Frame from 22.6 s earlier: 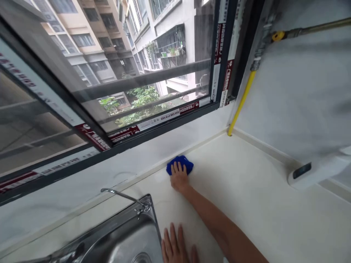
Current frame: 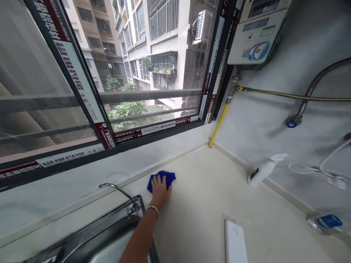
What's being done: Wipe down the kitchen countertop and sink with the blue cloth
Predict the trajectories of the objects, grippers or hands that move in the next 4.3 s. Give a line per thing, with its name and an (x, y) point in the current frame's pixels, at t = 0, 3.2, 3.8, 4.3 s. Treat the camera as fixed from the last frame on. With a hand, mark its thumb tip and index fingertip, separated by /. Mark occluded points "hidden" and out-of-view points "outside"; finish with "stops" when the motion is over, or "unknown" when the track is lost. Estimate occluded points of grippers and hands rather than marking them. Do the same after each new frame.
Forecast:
blue cloth: (161, 180) outside (157, 202) (153, 202)
left hand: (169, 186)/(164, 176) outside (161, 207)/(156, 199) (159, 207)/(151, 200)

